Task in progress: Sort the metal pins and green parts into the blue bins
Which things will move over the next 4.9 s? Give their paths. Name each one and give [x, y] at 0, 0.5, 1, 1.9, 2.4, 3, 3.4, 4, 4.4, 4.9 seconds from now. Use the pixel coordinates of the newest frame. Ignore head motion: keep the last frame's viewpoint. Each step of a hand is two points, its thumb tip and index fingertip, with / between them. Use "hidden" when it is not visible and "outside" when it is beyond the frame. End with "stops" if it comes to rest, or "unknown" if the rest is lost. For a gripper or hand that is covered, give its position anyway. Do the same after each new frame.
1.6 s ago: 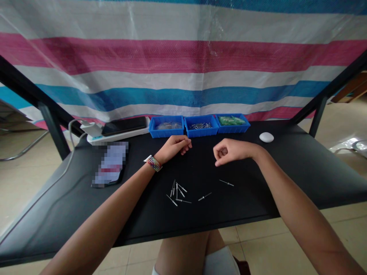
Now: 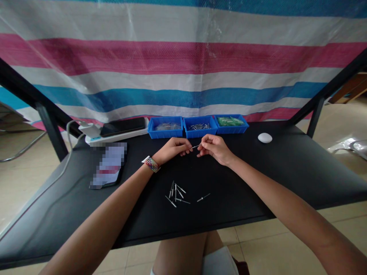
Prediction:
metal pin: [196, 147] [195, 143] [194, 143] [194, 144] [195, 143] [195, 144] [195, 144] [213, 122] hidden hidden
left hand: [193, 147]/[192, 151] [194, 147]/[189, 147] [193, 144]/[188, 143] [193, 146]/[189, 145] stops
right hand: [200, 144]/[203, 145] [200, 140]/[201, 143] [198, 143]/[200, 145] [199, 142]/[200, 142] [198, 144]/[200, 140] [199, 142]/[201, 142] [198, 144]/[201, 143] [216, 123]/[218, 125] [206, 133]/[205, 136] [186, 186]/[183, 193]

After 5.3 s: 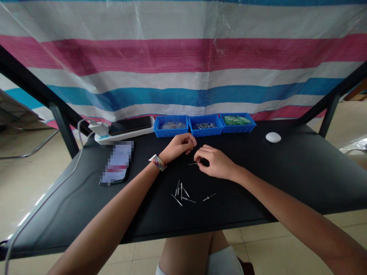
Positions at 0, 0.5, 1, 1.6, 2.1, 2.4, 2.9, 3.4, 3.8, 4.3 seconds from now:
metal pin: [193, 163] [200, 145] [200, 143] [201, 144] [200, 143] [200, 143] [200, 142] [200, 142] [223, 119] hidden
right hand: [200, 162]/[197, 165] [204, 147]/[203, 144] [204, 143]/[205, 145] [204, 144]/[205, 143] [203, 143]/[206, 141] [204, 143]/[206, 139] [204, 142]/[206, 139] [204, 141]/[207, 142] [230, 120]/[230, 122] [217, 129]/[215, 130]

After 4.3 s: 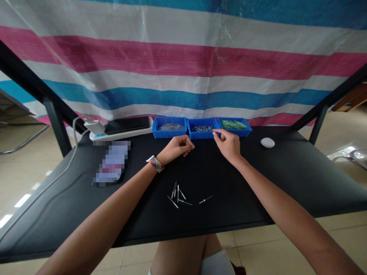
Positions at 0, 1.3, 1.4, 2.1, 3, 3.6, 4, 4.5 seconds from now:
metal pin: [205, 200] [197, 150] [199, 145] stops
right hand: [215, 133]/[213, 134] [203, 150]/[202, 149] [203, 148]/[202, 146] stops

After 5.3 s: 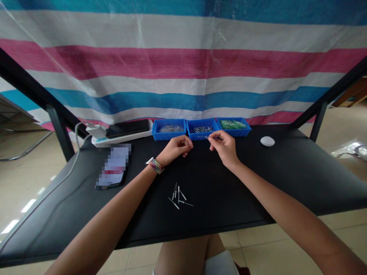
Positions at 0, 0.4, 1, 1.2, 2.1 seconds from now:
metal pin: [178, 194] [178, 194] [178, 194] [178, 195] [197, 146]
right hand: [208, 137]/[211, 138] [213, 131]/[212, 132] [186, 186]/[179, 191] [184, 187]/[178, 190] [201, 149]/[203, 148]

